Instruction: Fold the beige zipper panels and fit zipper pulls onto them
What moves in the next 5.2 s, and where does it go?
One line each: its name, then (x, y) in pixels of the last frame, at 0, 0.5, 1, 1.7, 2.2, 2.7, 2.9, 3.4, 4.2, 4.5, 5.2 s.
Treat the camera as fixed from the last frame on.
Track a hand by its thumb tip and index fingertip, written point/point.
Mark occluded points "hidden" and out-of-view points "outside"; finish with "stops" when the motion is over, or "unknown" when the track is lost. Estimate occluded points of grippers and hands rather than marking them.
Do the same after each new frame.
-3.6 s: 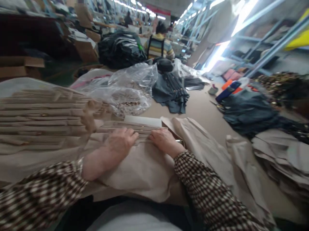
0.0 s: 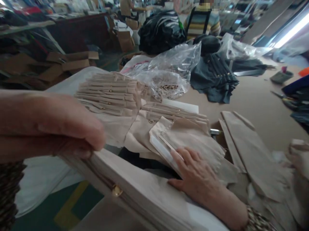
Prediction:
beige zipper panel: hidden (140, 207) (168, 158) (171, 149) (167, 145) (180, 149) (180, 149) (180, 149) hidden hidden hidden
beige zipper panel: (193, 144) (212, 140) (245, 132) (245, 132) (245, 132) (245, 132) (248, 168) (259, 148) (168, 143) (168, 141) (171, 143)
beige zipper panel: (251, 151) (251, 151) (251, 151) (251, 151) (251, 151) (251, 151) (251, 151) (251, 151) (251, 151) (251, 151) (252, 144)

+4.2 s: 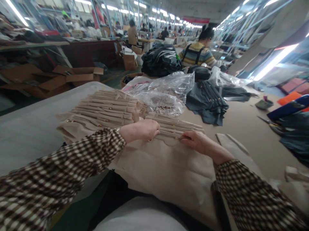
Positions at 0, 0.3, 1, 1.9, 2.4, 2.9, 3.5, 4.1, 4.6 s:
beige zipper panel: (239, 154) (239, 154) (245, 173) (243, 181) (231, 186) (203, 198) (166, 169) (170, 171) (170, 171)
left hand: (158, 133)/(154, 136) (157, 131)/(153, 133) (169, 144)/(171, 142) (169, 144)/(171, 142) unknown
right hand: (181, 140)/(182, 142) (182, 135)/(185, 139) (250, 160)/(252, 157) (263, 165)/(256, 169) unknown

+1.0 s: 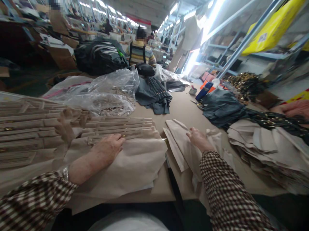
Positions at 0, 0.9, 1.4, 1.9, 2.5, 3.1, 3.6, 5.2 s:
beige zipper panel: (183, 144) (184, 151) (168, 161) (119, 193) (119, 174) (126, 173) stops
beige zipper panel: hidden hidden hidden hidden hidden (209, 182) (212, 171) (139, 209)
right hand: (187, 134)/(188, 131) (193, 134)/(191, 138) unknown

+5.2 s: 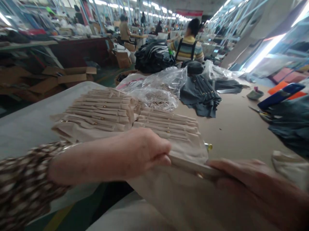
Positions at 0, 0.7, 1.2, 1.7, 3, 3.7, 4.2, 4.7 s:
beige zipper panel: (188, 199) (163, 165) (165, 166) (165, 166) (165, 166) (165, 166) hidden hidden
beige zipper panel: (292, 168) (292, 168) (292, 168) outside (235, 183) (230, 220) (159, 169) (151, 154)
left hand: (164, 160)/(153, 166) (157, 132)/(152, 132) (165, 146)/(168, 144) (165, 145)/(168, 143) (166, 146)/(168, 144) (203, 200)/(204, 207) (155, 136)/(152, 137) (156, 127)/(156, 129)
right hand: (215, 185)/(211, 177) (182, 134)/(183, 140) (226, 146)/(225, 138) (308, 198)/(305, 203) (251, 179)/(251, 181) (248, 219)/(229, 206) (179, 142)/(182, 146) (174, 143)/(167, 144)

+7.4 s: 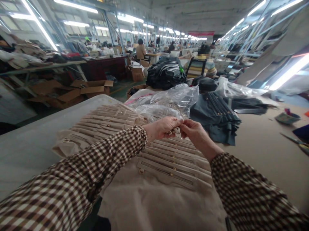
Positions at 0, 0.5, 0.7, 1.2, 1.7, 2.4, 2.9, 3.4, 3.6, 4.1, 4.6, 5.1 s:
handful of gold zipper pulls: (173, 131) (170, 130) (171, 131) (175, 134) (176, 135) (170, 131) (169, 126) (170, 138) (170, 138) (175, 138) (173, 138) (172, 137)
gold zipper pull: (181, 126) (183, 130) (180, 135) (181, 136) (182, 139) (179, 133) hidden hidden hidden hidden hidden hidden
gold zipper pull: hidden hidden hidden hidden hidden hidden (171, 130) (180, 136) (181, 137) (182, 141) (181, 142) (177, 139)
left hand: (184, 121)/(184, 127) (181, 129)/(177, 131) (177, 132)/(174, 134) (179, 137)/(178, 138) (180, 139)/(177, 139) (175, 132)/(173, 135) (173, 127)/(170, 130) (181, 135)/(179, 138) (180, 138)/(179, 138) (178, 141)/(177, 142) (174, 142)/(174, 142) (172, 142)/(174, 142)
right hand: (179, 123)/(180, 126) (183, 129)/(184, 135) (182, 137)/(183, 141) (183, 141)/(181, 141) (185, 141)/(183, 142) (181, 135)/(178, 135) (171, 136)/(170, 138) (180, 134)/(183, 134) (181, 138)/(182, 138) (185, 144)/(183, 145) (184, 144)/(182, 145) (182, 144)/(180, 146)

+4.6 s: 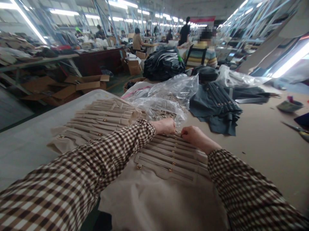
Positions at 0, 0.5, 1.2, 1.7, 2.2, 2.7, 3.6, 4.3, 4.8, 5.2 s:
handful of gold zipper pulls: (172, 130) (171, 130) (170, 126) (170, 125) (171, 131) (171, 132) (167, 132) (167, 137) (172, 138) (171, 138)
gold zipper pull: hidden hidden (175, 126) (177, 124) (177, 134) (177, 135) hidden hidden hidden hidden
gold zipper pull: hidden hidden hidden hidden hidden hidden (173, 128) (179, 132) (179, 140) (179, 140)
left hand: (173, 134)/(173, 135) (171, 135)/(173, 134) (181, 121)/(177, 127) (177, 121)/(174, 125) (177, 134)/(174, 135) (173, 135)/(172, 137) (183, 123)/(180, 130) (186, 129)/(176, 135) (174, 139)/(172, 139) (173, 139)/(171, 141)
right hand: (184, 136)/(182, 137) (182, 136)/(180, 139) (172, 127)/(174, 129) (178, 122)/(181, 121) (179, 137)/(177, 136) (181, 139)/(177, 140) (171, 130)/(170, 130) (179, 133)/(180, 135) (182, 143)/(179, 144) (182, 143)/(179, 146)

